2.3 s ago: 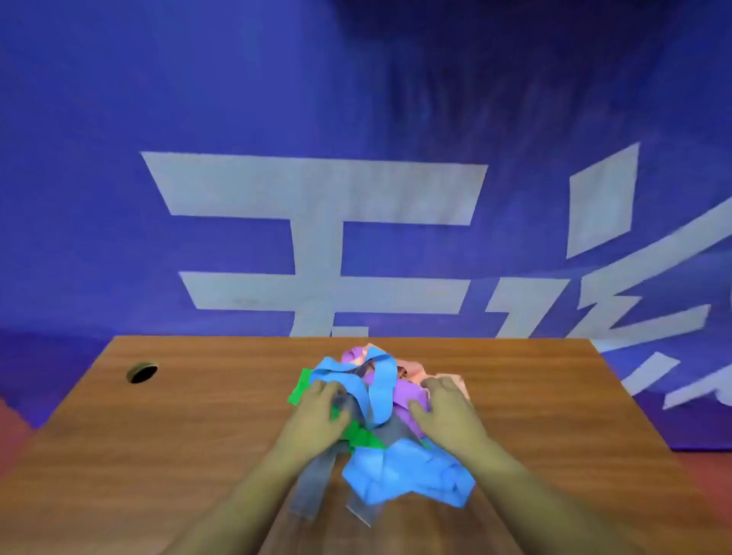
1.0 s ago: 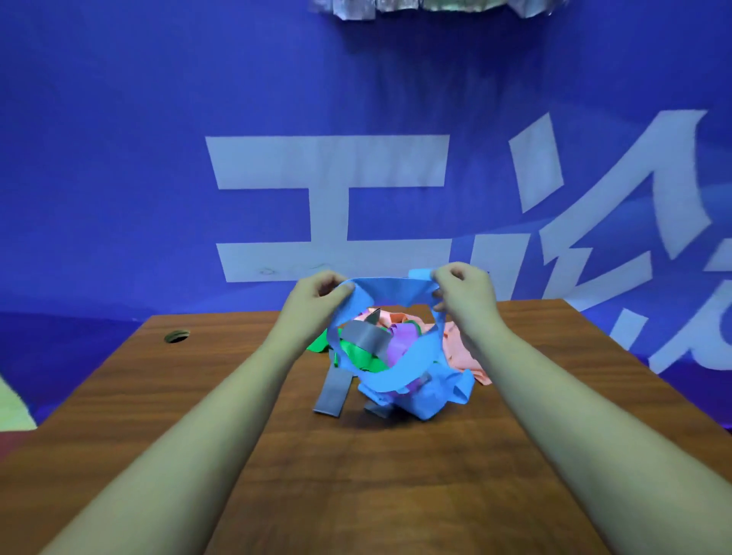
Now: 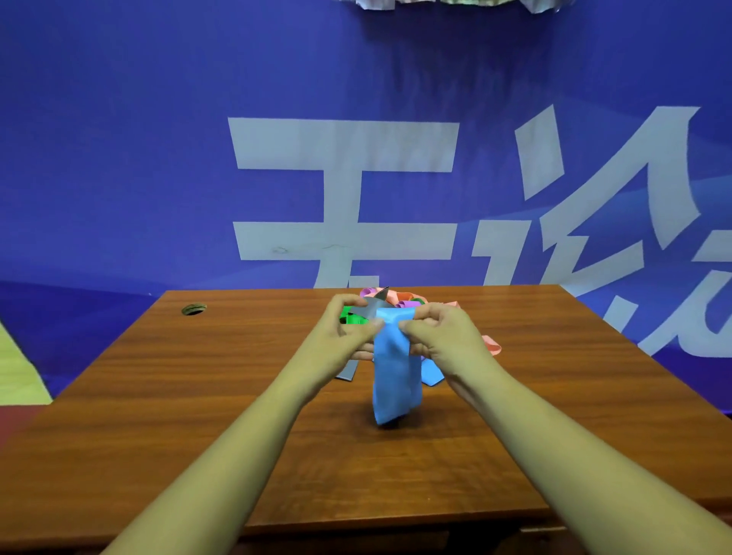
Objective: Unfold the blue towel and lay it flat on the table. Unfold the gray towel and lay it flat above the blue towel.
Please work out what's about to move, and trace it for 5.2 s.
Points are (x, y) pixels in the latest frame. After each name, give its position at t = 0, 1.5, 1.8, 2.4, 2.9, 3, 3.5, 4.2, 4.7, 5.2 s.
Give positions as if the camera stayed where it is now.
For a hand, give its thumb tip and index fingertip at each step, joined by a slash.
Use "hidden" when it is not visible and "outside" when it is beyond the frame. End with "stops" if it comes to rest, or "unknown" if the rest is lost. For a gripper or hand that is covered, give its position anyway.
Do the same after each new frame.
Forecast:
blue band: (396, 368) (374, 411) (363, 450) (365, 471) (358, 474) stops
gray band: (348, 370) (348, 370) (348, 370) (348, 370) (348, 370) (349, 350) (348, 324) (362, 349) (374, 379) (355, 433)
left hand: (380, 322)/(371, 312) (313, 436)/(311, 427) (288, 443)/(281, 436) (283, 442)/(276, 433) (333, 377)/(339, 363) (337, 371)/(340, 367) (344, 335)/(345, 318) (358, 355)/(366, 352) (308, 403)/(306, 396) (277, 429)/(275, 415)
right hand: (402, 327)/(406, 329) (457, 384)/(457, 382) (451, 440)/(449, 443) (451, 442)/(457, 429) (367, 379)/(370, 367) (359, 381)/(364, 368) (354, 306)/(350, 306) (392, 316)/(388, 321) (454, 351)/(452, 350) (441, 418)/(441, 422)

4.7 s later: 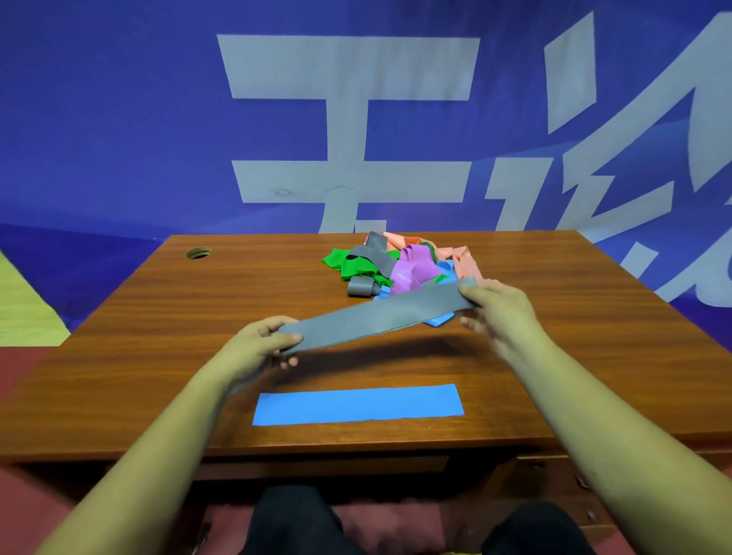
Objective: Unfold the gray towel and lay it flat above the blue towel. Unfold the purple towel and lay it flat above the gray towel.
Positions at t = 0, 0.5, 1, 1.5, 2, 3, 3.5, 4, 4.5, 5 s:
gray band: (377, 316) (359, 368) stops
purple band: (413, 268) (413, 268) (413, 268) (413, 268) (412, 247) (391, 269) (385, 286) (360, 288) (383, 297) (400, 304)
left hand: (311, 336)/(309, 332) (283, 363)/(281, 351) (284, 367)/(274, 349) (378, 299)/(383, 287) (394, 287)/(391, 276) (355, 226)/(355, 227) (390, 283)/(398, 273) (361, 223)/(373, 215) (361, 239)/(367, 265) (386, 279)/(390, 262)
right hand: (461, 290)/(459, 288) (445, 356)/(445, 360) (449, 355)/(452, 344) (416, 305)/(417, 284) (416, 278)/(415, 275) (391, 207)/(389, 216) (406, 221)/(405, 222) (386, 264)/(377, 276) (402, 258)/(407, 272) (413, 258)/(412, 267)

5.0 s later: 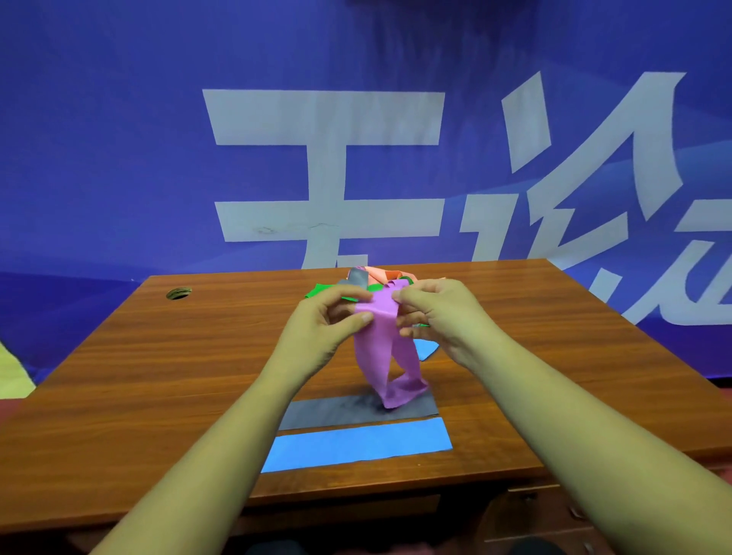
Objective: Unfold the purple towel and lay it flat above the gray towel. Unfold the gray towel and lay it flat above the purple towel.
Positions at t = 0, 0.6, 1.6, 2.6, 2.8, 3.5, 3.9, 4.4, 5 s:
purple band: (382, 343) (379, 330) (382, 340) (341, 378) stops
gray band: (373, 302) (373, 302) (373, 302) (373, 302) (373, 302) (373, 302) (371, 292) (387, 282) (373, 264)
left hand: (368, 317)/(371, 300) (372, 303)/(377, 297) (330, 373)/(336, 370) (268, 374)/(263, 367) (267, 377)/(259, 364) (343, 323)/(335, 316) (342, 325)/(330, 306) (374, 284)/(373, 282) (347, 295)/(344, 294)
right hand: (393, 295)/(393, 303) (392, 282)/(384, 280) (450, 290)/(448, 292) (414, 362)/(422, 362) (414, 365)/(419, 366) (405, 319)/(411, 314) (404, 304)/(403, 300) (398, 282)/(394, 271) (399, 229)/(395, 226)

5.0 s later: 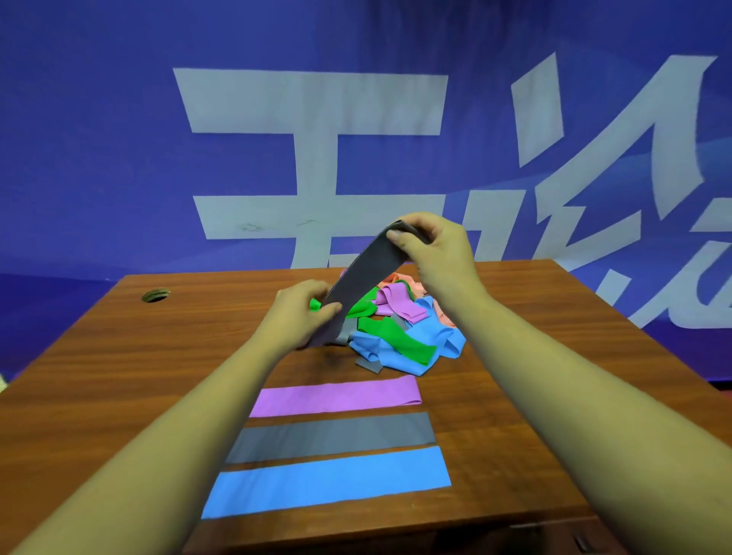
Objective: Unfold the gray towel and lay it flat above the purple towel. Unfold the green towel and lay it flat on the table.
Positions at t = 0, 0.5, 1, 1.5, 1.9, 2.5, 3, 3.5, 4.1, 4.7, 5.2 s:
gray band: (364, 275) (346, 332) (328, 423) (326, 443) (331, 441) (354, 433) stops
green band: (395, 338) (395, 338) (395, 338) (395, 338) (395, 338) (412, 346) (412, 352) (393, 291) (387, 312) (437, 315) (500, 373)
left hand: (335, 306)/(332, 306) (287, 347)/(285, 360) (240, 409)/(245, 396) (239, 434)/(237, 429) (242, 426)/(247, 419) (406, 336)/(406, 327) (404, 349)/(407, 332) (409, 293)/(410, 273) (404, 265)/(407, 258) (417, 367)/(421, 352) (427, 401)/(429, 394)
right hand: (394, 235)/(389, 231) (418, 292)/(418, 290) (421, 374)/(428, 380) (418, 402)/(426, 410) (420, 401)/(424, 395) (431, 349)/(450, 361) (437, 356)/(436, 358) (421, 271)/(423, 267) (412, 215)/(412, 219) (489, 209)/(482, 216) (591, 325)/(593, 331)

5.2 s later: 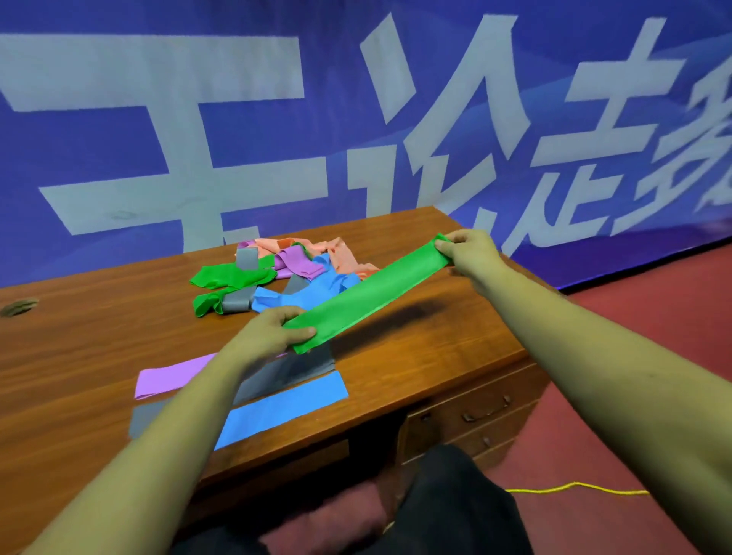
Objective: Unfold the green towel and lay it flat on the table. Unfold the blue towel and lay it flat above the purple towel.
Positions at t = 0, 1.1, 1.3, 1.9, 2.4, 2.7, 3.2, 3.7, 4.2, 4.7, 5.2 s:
green band: (368, 295) (397, 305) stops
blue band: (303, 296) (303, 296) (303, 296) (304, 299) (291, 269) (295, 234) (304, 203) (304, 226) (291, 239) (328, 247) (323, 247)
left hand: (315, 334)/(317, 329) (338, 318)/(341, 316) (344, 314)/(342, 309) (289, 313)/(288, 306) (280, 270)/(279, 270) (284, 228)/(284, 237) (299, 232)/(306, 237) (260, 190)/(273, 198) (274, 193)/(274, 175) (266, 201)/(272, 194) (310, 187)/(306, 193)
right hand: (437, 244)/(437, 247) (456, 279)/(459, 274) (450, 272)/(455, 263) (320, 313)/(318, 301) (310, 251)/(309, 250) (300, 187)/(297, 188) (317, 125)/(313, 126) (348, 205)/(345, 210) (303, 188)/(299, 192) (334, 170)/(306, 172) (325, 165)/(315, 163)

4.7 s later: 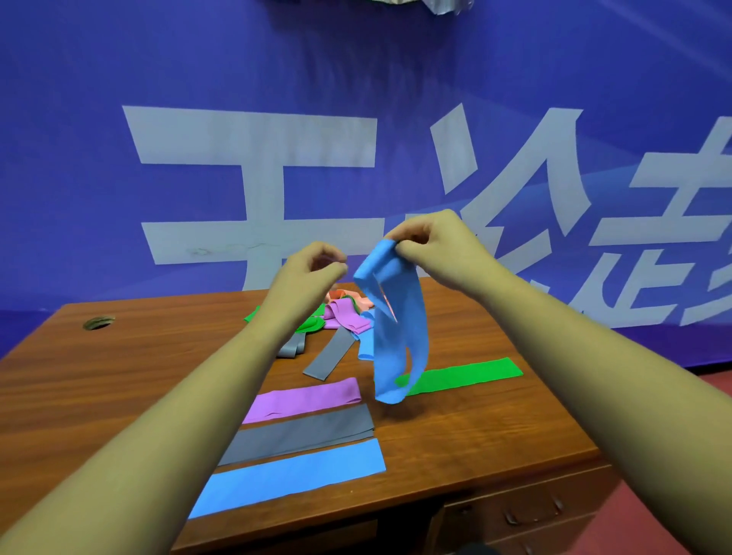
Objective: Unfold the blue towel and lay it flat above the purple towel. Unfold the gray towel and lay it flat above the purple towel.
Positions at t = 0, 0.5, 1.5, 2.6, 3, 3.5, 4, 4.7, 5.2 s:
blue band: (396, 318) (390, 318) (380, 323) (272, 441) (275, 477) (275, 478) (290, 472) stops
gray band: (332, 354) (332, 354) (332, 354) (332, 354) (332, 354) (332, 354) (332, 354) (330, 344) (333, 293)
left hand: (341, 266)/(347, 260) (385, 259)/(380, 264) (395, 333)/(399, 341) (173, 456)/(177, 453) (167, 502)/(156, 486) (160, 504)/(155, 487) (246, 388)/(252, 385) (305, 365)/(308, 366) (324, 300)/(327, 287)
right hand: (409, 246)/(382, 245) (401, 241)/(392, 239) (402, 229)/(400, 235) (373, 403)/(372, 407) (384, 434)/(377, 443) (374, 445)/(378, 440) (341, 377)/(342, 374) (318, 371)/(319, 372) (335, 275)/(333, 278)

